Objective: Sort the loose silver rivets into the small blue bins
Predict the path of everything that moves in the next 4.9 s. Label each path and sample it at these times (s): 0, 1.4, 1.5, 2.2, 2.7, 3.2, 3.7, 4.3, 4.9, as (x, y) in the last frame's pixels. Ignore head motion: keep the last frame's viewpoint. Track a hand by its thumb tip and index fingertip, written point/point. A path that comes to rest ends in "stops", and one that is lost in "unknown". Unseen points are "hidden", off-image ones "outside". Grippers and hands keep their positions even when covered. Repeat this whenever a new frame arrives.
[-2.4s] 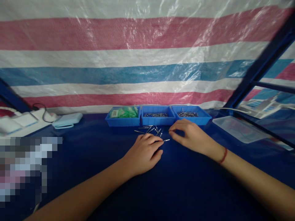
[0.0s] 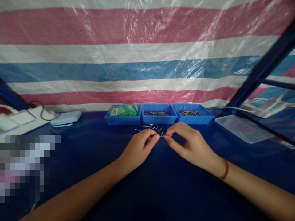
silver rivet: hidden hidden hidden hidden (144, 141) (146, 144) (148, 143) (194, 106) hidden
left hand: (158, 137)/(158, 139) (137, 130)/(140, 128) (138, 129)/(141, 126) (140, 138)/(145, 134) (144, 143)/(147, 146) (147, 148)/(150, 150) (148, 148)/(149, 148) (144, 145)/(146, 135) (144, 138)/(145, 138)
right hand: (168, 136)/(167, 138) (168, 135)/(166, 135) (165, 138)/(161, 133) (151, 147)/(149, 138) (147, 146)/(144, 143) (148, 147)/(144, 145) (149, 145)/(147, 144) (193, 109)/(191, 112) (163, 130)/(162, 118)

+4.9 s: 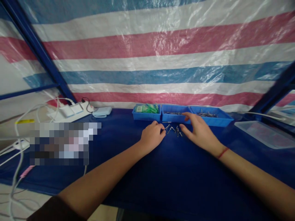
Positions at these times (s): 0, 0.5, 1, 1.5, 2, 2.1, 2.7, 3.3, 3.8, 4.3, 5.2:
left hand: (166, 130)/(165, 131) (168, 129)/(169, 130) (173, 129)/(175, 130) (173, 129)/(175, 130) (172, 127)/(173, 127) (172, 128)/(174, 129) (168, 128)/(171, 126) (168, 130)/(172, 132) (173, 129)/(174, 127) (175, 128)/(176, 128) (175, 128)/(174, 125)
right hand: (183, 125)/(182, 114) (174, 136)/(172, 136) (175, 135)/(171, 138) (174, 134)/(171, 137) (177, 130)/(175, 131) (178, 129)/(177, 130) (207, 111)/(211, 108) (184, 126)/(182, 122) (176, 131)/(174, 130) (177, 130)/(176, 132) (178, 129)/(176, 129)

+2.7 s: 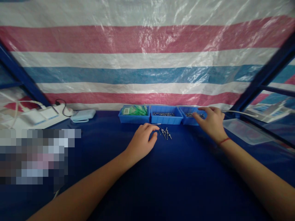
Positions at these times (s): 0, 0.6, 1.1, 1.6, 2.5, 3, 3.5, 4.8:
left hand: (156, 133)/(159, 130) (157, 134)/(161, 136) (161, 133)/(163, 132) (163, 133)/(164, 132) (163, 133)/(162, 130) (164, 137)/(168, 130) (167, 144)/(169, 137) (156, 137)/(161, 135)
right hand: (194, 112)/(197, 109) (172, 129)/(171, 125) (164, 137)/(162, 135) (165, 136)/(164, 137) (166, 134)/(164, 134) (200, 109)/(200, 109) (177, 123)/(176, 122) (166, 138)/(161, 135)

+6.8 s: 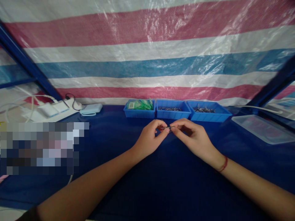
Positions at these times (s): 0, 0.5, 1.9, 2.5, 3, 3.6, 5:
silver rivet: (168, 128) (174, 115) hidden hidden hidden hidden hidden
silver rivet: hidden hidden (169, 132) (171, 129) (170, 128) (167, 125) hidden
left hand: (168, 130)/(167, 129) (166, 128)/(165, 123) (167, 134)/(167, 133) (173, 134)/(174, 133) (173, 134)/(173, 134) (167, 128)/(167, 127) (162, 128)/(167, 126)
right hand: (172, 129)/(170, 128) (180, 119)/(178, 121) (171, 133)/(168, 135) (172, 128)/(169, 129) (172, 129)/(170, 128) (172, 127)/(170, 127) (172, 129)/(169, 125)

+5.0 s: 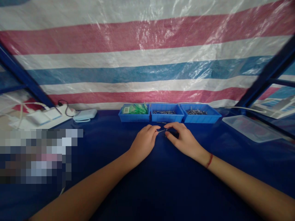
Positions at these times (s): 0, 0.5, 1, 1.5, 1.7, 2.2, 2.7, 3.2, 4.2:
silver rivet: (161, 131) (164, 130) (164, 130) (163, 131) (164, 131) (181, 109) hidden hidden hidden
silver rivet: hidden hidden hidden hidden hidden (171, 136) (171, 136) (165, 136) (163, 132)
left hand: (157, 132)/(162, 129) (160, 131)/(164, 131) (160, 131)/(164, 133) (163, 134)/(165, 136) (164, 134)/(165, 135) (165, 137)/(165, 130) (167, 143)/(169, 139) (163, 141)/(167, 135) (161, 132)/(163, 131)
right hand: (166, 133)/(163, 129) (167, 130)/(165, 129) (166, 131)/(163, 131) (166, 133)/(163, 132) (167, 132)/(164, 131) (186, 115)/(184, 117) (181, 121)/(179, 115) (168, 135)/(164, 136) (164, 134)/(161, 136)

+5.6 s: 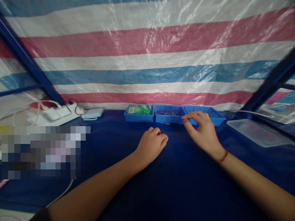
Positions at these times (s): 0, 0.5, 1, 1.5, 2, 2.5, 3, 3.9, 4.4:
silver rivet: (162, 131) (159, 130) (163, 128) (165, 130) (167, 130) (181, 113) hidden hidden hidden
silver rivet: (165, 123) (165, 123) (165, 123) (165, 123) (165, 123) (165, 123) (167, 124) (165, 132) (163, 137)
left hand: (167, 140)/(168, 140) (158, 134)/(158, 133) (158, 131)/(158, 132) (161, 131)/(163, 132) (167, 133)/(167, 133) (166, 132)/(165, 127) (171, 134)/(170, 126) (167, 131)/(170, 135) (159, 138)/(162, 139)
right hand: (186, 120)/(182, 120) (174, 130)/(171, 130) (174, 129)/(171, 127) (169, 130)/(168, 129) (170, 131)/(168, 131) (187, 117)/(184, 119) (191, 113)/(195, 107) (174, 129)/(174, 125) (166, 139)/(165, 134)

